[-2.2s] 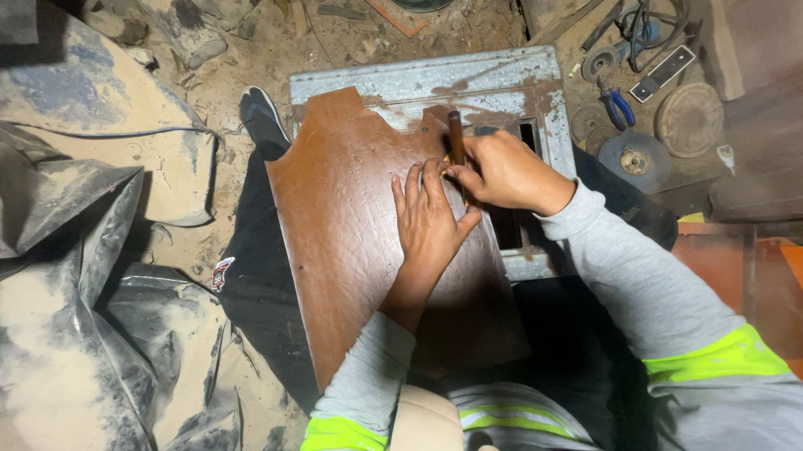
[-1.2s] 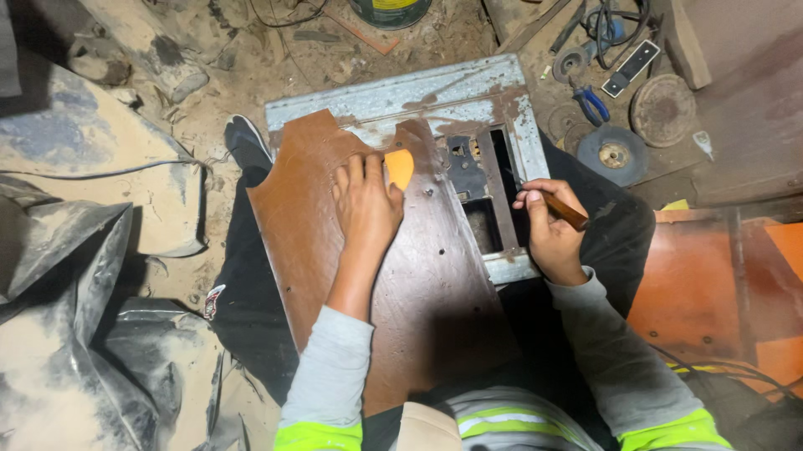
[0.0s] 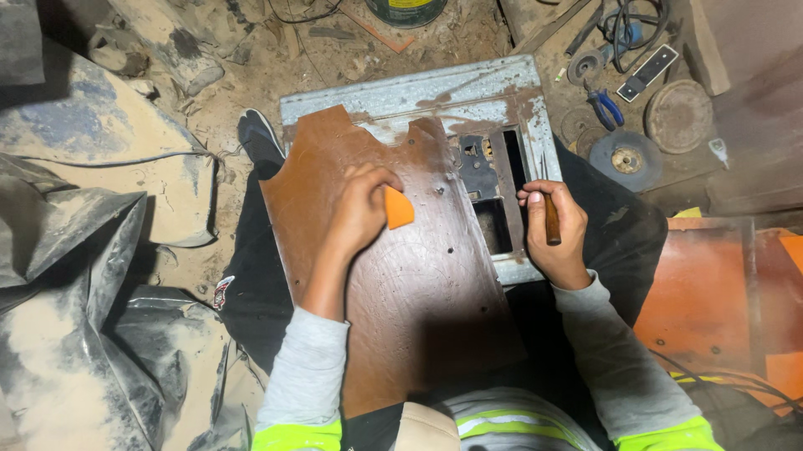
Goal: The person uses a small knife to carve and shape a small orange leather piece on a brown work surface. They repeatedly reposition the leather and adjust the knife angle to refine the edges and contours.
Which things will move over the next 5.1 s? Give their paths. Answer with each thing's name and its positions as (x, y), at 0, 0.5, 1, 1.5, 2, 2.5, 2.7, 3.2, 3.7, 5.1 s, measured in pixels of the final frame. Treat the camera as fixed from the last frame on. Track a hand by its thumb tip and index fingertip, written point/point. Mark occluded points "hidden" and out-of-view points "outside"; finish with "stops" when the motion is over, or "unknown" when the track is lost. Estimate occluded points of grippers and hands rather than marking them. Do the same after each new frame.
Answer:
wooden-handled knife: (550, 204) (550, 208) (460, 228) (471, 225) (470, 227) (507, 215) (512, 216) (497, 225) (500, 221) (512, 220)
small curved orange piece: (397, 205) (425, 207) (426, 206) stops
left hand: (377, 188)/(396, 186) (378, 199)/(389, 189) (387, 221)/(405, 191) (387, 223)/(406, 194) (387, 224)/(406, 197) (380, 218)/(395, 187) (378, 215)/(390, 189) (412, 228)/(406, 199) (434, 233)/(415, 199) (413, 223)/(386, 188)
right hand: (533, 191)/(528, 188) (532, 194)/(526, 188) (435, 246)/(437, 221) (444, 239)/(446, 222) (444, 243)/(448, 227) (490, 225)/(484, 205) (493, 211)/(490, 197) (483, 214)/(479, 201) (483, 214)/(479, 202) (497, 208)/(489, 197)

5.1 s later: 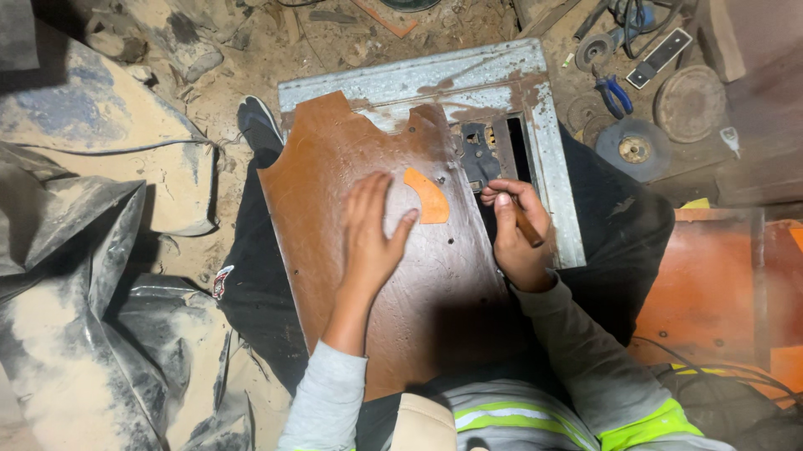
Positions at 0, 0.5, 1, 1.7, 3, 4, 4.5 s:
wooden-handled knife: (514, 210) (506, 252) (521, 259) (500, 251) (522, 241) (473, 159) (495, 223)
left hand: (414, 213)/(386, 178) (290, 212)/(256, 208) (289, 215)/(252, 209) (427, 215)/(420, 179) (430, 216)/(419, 185) (448, 222)/(434, 188) (448, 221)/(434, 186)
right hand: (499, 199)/(491, 187) (489, 240)/(483, 226) (507, 247)/(500, 235) (488, 240)/(481, 230) (507, 232)/(500, 213) (453, 156)/(454, 167) (476, 214)/(480, 216)

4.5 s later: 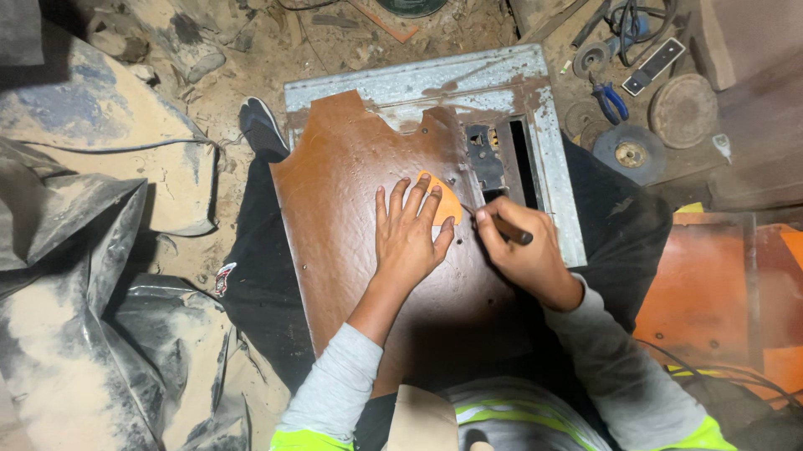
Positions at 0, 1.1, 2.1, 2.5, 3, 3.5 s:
wooden-handled knife: (497, 223) (488, 240) (446, 120) (419, 126) (431, 112) (470, 142)
small curved orange piece: (444, 199) (445, 200) (433, 182) (431, 183) (434, 181) (443, 198)
left hand: (450, 222)/(436, 187) (444, 218)/(438, 195) (480, 207)/(460, 194) (475, 215)/(464, 203) (473, 210)/(459, 200) (457, 223)/(423, 173)
right hand: (479, 214)/(482, 216) (468, 237)/(463, 235) (429, 137)/(433, 142) (404, 143)/(419, 146) (418, 122)/(426, 125) (454, 159)/(456, 161)

